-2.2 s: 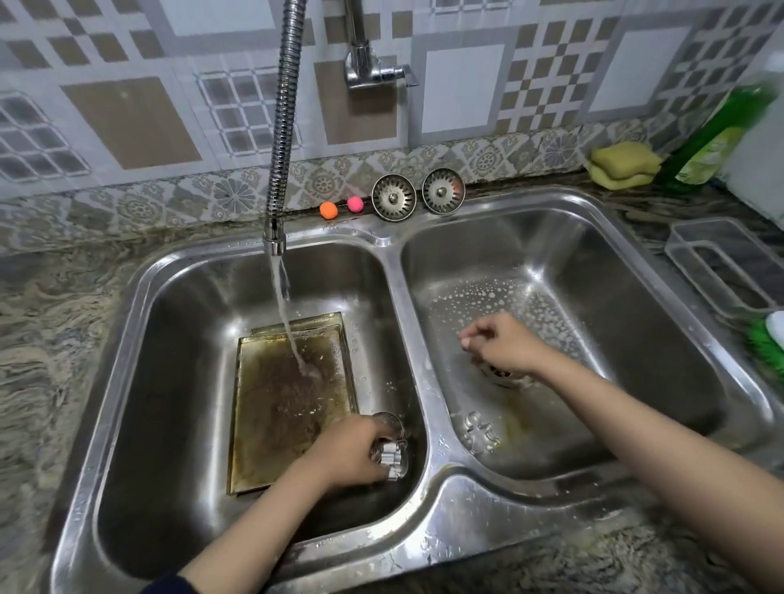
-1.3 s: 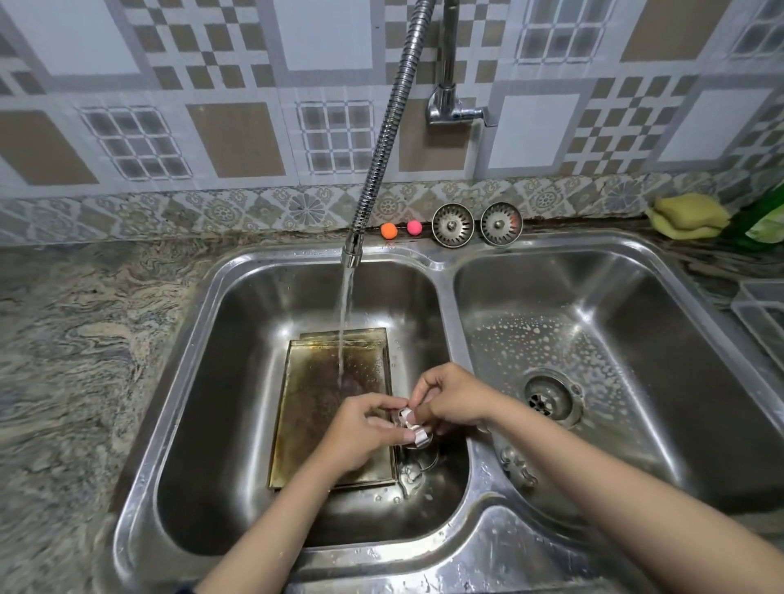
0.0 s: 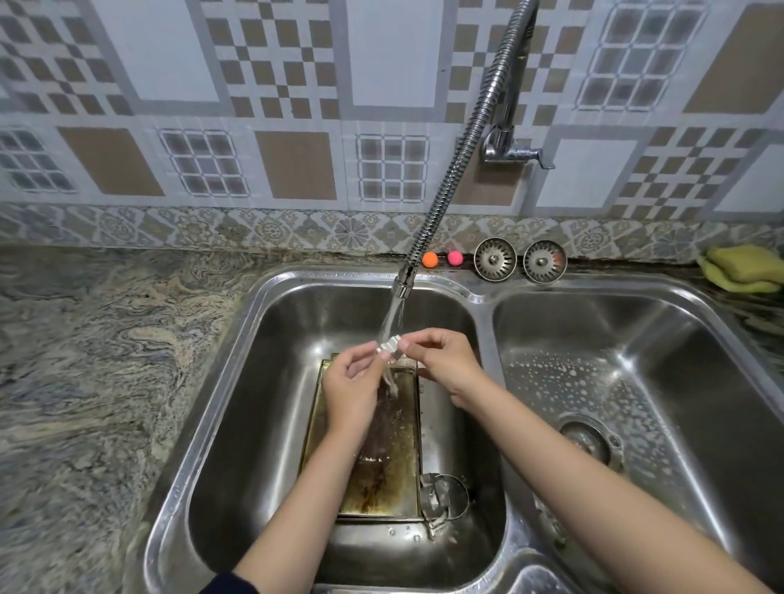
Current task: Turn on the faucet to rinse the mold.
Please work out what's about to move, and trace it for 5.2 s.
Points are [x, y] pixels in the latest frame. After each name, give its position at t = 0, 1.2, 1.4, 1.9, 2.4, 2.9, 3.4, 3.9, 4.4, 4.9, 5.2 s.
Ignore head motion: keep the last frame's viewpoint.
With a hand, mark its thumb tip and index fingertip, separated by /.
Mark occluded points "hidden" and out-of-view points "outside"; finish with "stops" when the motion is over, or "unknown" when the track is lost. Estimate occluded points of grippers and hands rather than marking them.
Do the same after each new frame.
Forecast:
scalloped metal cookie cutter: [390, 348] [396, 352] [386, 349] [369, 348] [387, 346] [368, 349] [469, 351] [562, 520] [558, 522] [558, 522] hidden
flower-shaped metal cookie cutter: [432, 495] [432, 495] [432, 495] [432, 495] [432, 495] [432, 495] [432, 495] [440, 506] [444, 451] [398, 358] [386, 333]
left hand: [387, 356]/[379, 345] [384, 351]/[391, 339] [370, 348]/[376, 337] [354, 345]/[357, 334] [372, 340]/[377, 329] [353, 348]/[356, 337] [419, 418]/[418, 395] [429, 508]/[446, 473] [447, 476]/[444, 416] [391, 367]/[378, 346] [385, 335]/[373, 325]
right hand: [397, 344]/[400, 342] [404, 348]/[402, 335] [395, 346]/[392, 334] [378, 348]/[376, 334] [398, 341]/[394, 328] [381, 355]/[381, 334] [486, 357]/[484, 336] [578, 516]/[572, 514] [537, 419]/[531, 415] [416, 367]/[413, 351] [403, 338]/[401, 323]

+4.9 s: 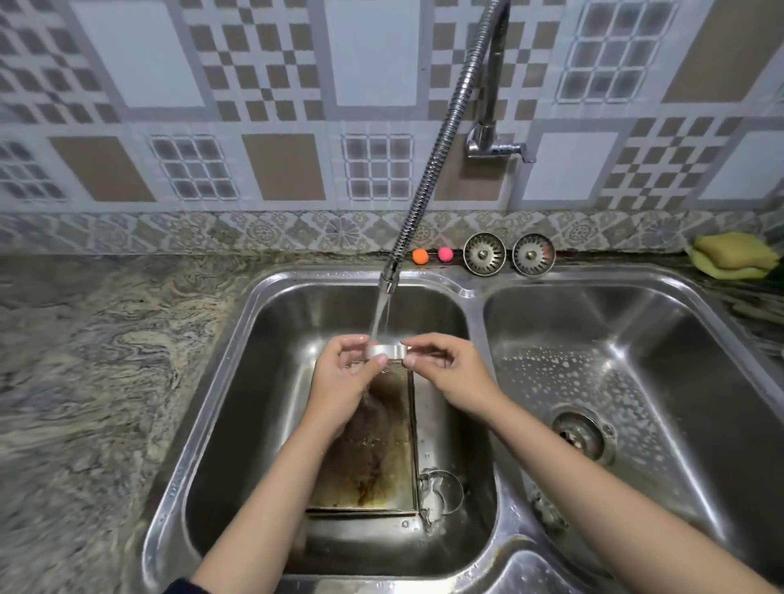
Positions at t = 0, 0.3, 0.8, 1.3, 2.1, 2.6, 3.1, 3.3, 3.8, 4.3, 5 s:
flower-shaped metal cookie cutter: [387, 353] [375, 329] [353, 338] [384, 337] [381, 352] [373, 355] [380, 341] [378, 343] [346, 346] [513, 371] [552, 506]
round metal cookie cutter: [442, 492] [442, 492] [442, 492] [442, 492] [442, 492] [442, 492] [442, 492] [442, 492] [442, 492] [442, 492] [453, 472]
left hand: [381, 362]/[368, 342] [375, 330]/[362, 321] [348, 338]/[342, 335] [382, 338]/[371, 329] [381, 359]/[366, 348] [371, 361]/[358, 349] [365, 342]/[366, 329] [363, 346]/[363, 333] [330, 348]/[333, 334] [431, 457]/[428, 417] [463, 499]/[457, 441]
right hand: [406, 362]/[403, 345] [393, 333]/[391, 319] [369, 339]/[367, 329] [400, 341]/[398, 327] [400, 363]/[398, 345] [391, 362]/[389, 346] [395, 328]/[392, 320] [394, 330]/[392, 323] [362, 342]/[362, 331] [531, 373]/[529, 355] [555, 443]/[558, 445]

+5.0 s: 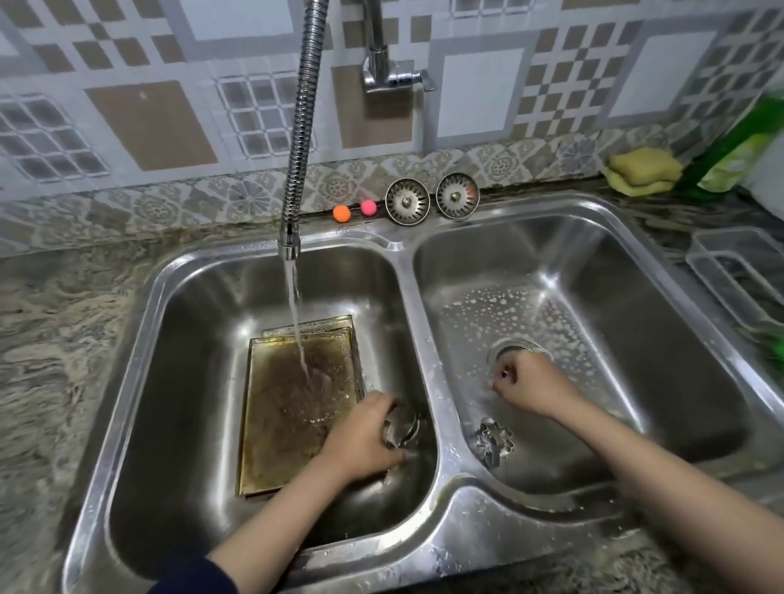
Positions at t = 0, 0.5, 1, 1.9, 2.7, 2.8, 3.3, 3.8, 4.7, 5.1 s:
round metal cookie cutter: [399, 426] [342, 358] [307, 316] [279, 318] [295, 312] [288, 314] [266, 323] [366, 312] [487, 439] [487, 439]
fish-shaped metal cookie cutter: [376, 457] [376, 457] [376, 457] [376, 457] [376, 457] [376, 457] [376, 457] [376, 457] [397, 426] [325, 338]
left hand: [411, 450]/[401, 396] [358, 383]/[333, 329] [294, 321]/[293, 303] [260, 319]/[262, 300] [276, 308]/[280, 291] [269, 309]/[271, 292] [244, 319]/[248, 301] [319, 348]/[314, 329] [415, 444]/[397, 378] [341, 339]/[317, 327]
right hand: [492, 380]/[495, 381] [366, 356]/[351, 334] [334, 311]/[331, 300] [303, 309]/[302, 300] [320, 302]/[318, 293] [313, 303]/[311, 294] [294, 313]/[293, 304] [398, 313]/[393, 292] [502, 386]/[503, 385] [371, 335]/[359, 315]

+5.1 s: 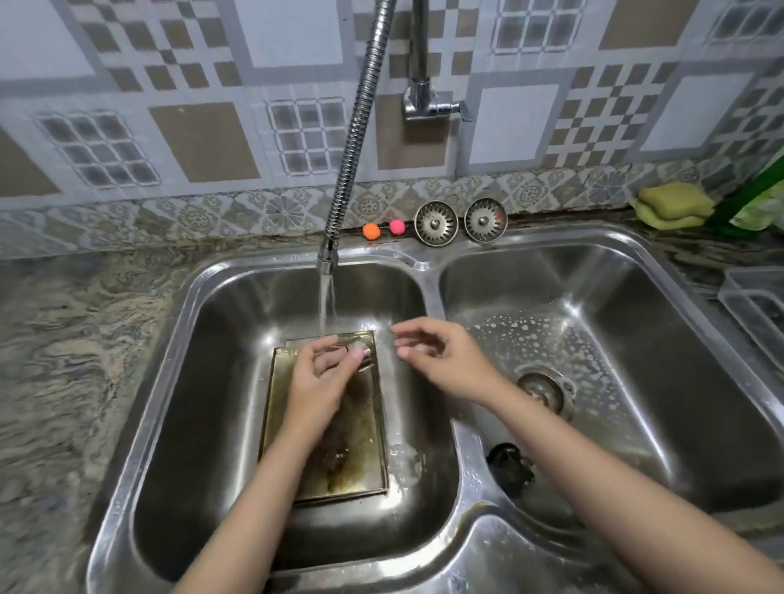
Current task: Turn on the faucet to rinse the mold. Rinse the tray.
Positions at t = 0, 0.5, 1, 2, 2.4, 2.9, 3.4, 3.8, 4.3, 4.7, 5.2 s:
fish-shaped metal cookie cutter: [354, 353] [329, 329] [320, 329] [326, 322] [320, 326] [303, 327] [444, 331] [510, 466] [510, 466] hidden hidden
stained golden metal tray: [323, 420] [323, 420] [323, 420] [323, 420] [323, 420] [323, 420] [323, 420] [324, 422] [323, 410] [335, 374] [338, 329]
left hand: [369, 354]/[345, 341] [319, 313]/[333, 309] [313, 310]/[321, 312] [297, 314]/[299, 313] [294, 327]/[297, 322] [278, 328]/[280, 325] [317, 362]/[313, 359] [298, 424]/[283, 429] [271, 413]/[284, 392] [268, 388]/[285, 365] [302, 343]/[310, 316]
right hand: [399, 352]/[388, 332] [339, 330]/[329, 310] [331, 331]/[325, 310] [348, 328]/[344, 315] [345, 321]/[343, 312] [330, 323]/[326, 307] [473, 328]/[471, 307] [542, 442]/[540, 438] [510, 422]/[511, 407] [381, 391]/[372, 373] [365, 347]/[369, 307]

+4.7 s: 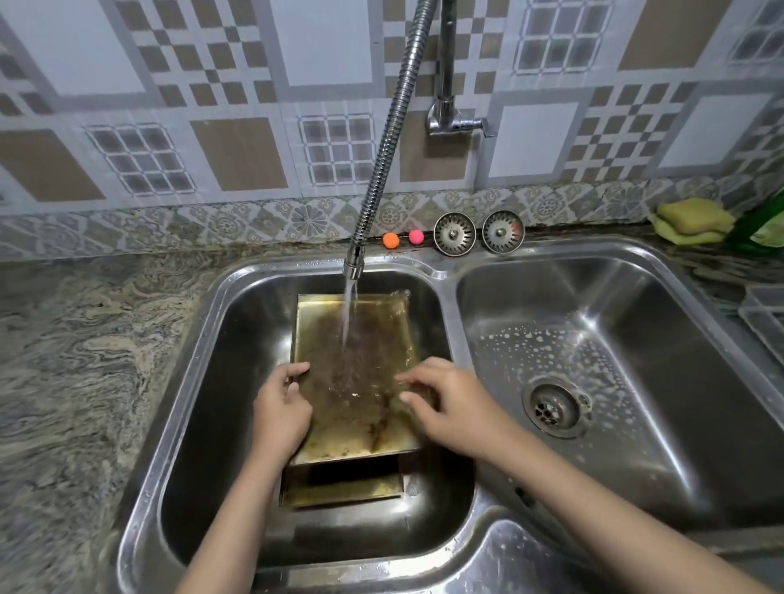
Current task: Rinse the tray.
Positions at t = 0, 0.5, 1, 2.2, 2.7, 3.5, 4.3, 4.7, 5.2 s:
stained golden metal tray: [355, 376] [361, 331] [380, 333] [383, 343] [392, 342] [382, 354] [354, 357] [346, 362] [382, 346]
left hand: [291, 387]/[308, 366] [327, 344]/[335, 318] [331, 340]/[343, 322] [322, 341]/[335, 331] [335, 343]/[351, 333] [320, 349]/[336, 341] [330, 339]/[341, 332] [308, 323]/[326, 311] [335, 364]/[327, 329]
right hand: [401, 393]/[392, 375] [385, 351]/[390, 312] [352, 338]/[346, 301] [373, 322]/[379, 288] [378, 320]/[394, 286] [349, 312]/[360, 279] [385, 344]/[369, 321] [342, 357]/[333, 335] [387, 315]/[385, 276]

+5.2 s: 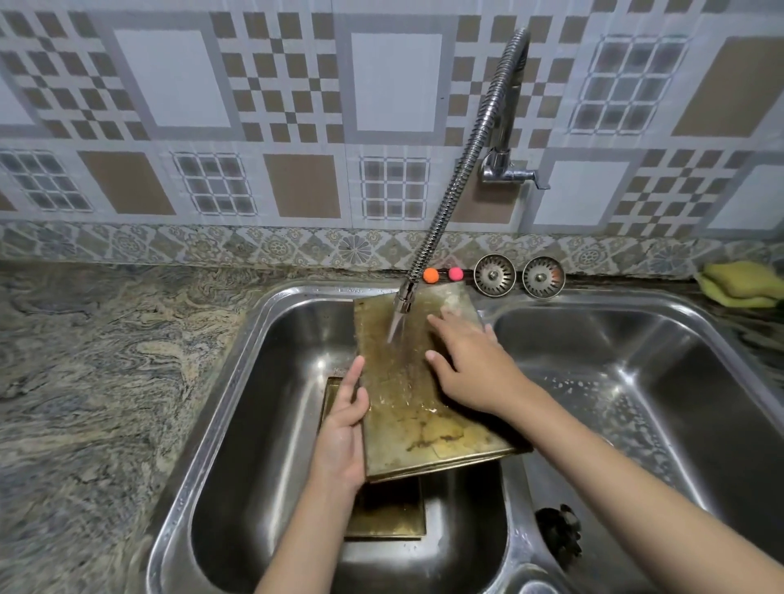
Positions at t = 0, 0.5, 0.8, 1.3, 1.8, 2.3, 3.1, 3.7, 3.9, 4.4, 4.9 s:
stained golden metal tray: [429, 382] [374, 354] [371, 359] [375, 391] [399, 385] [473, 354] [586, 425] [583, 433] stops
stained golden metal tray: [377, 496] [377, 496] [377, 496] [377, 496] [377, 496] [373, 464] [383, 450] [389, 439] [379, 436] [429, 414] [410, 393]
left hand: [375, 393]/[369, 358] [356, 362]/[348, 329] [335, 363]/[333, 332] [314, 397]/[315, 365] [330, 401]/[334, 373] [324, 434]/[333, 433] [328, 459]/[326, 452] [325, 445]/[330, 426] [320, 445]/[328, 425] [355, 409]/[369, 389] [349, 394]/[361, 375]
right hand: [430, 350]/[429, 312] [398, 369]/[418, 331] [387, 387]/[391, 343] [423, 384]/[426, 349] [448, 357]/[441, 330] [512, 329]/[511, 295] [540, 439]/[537, 395] [473, 400]/[470, 363] [407, 430]/[397, 396] [402, 386]/[420, 346] [372, 376]/[376, 338]

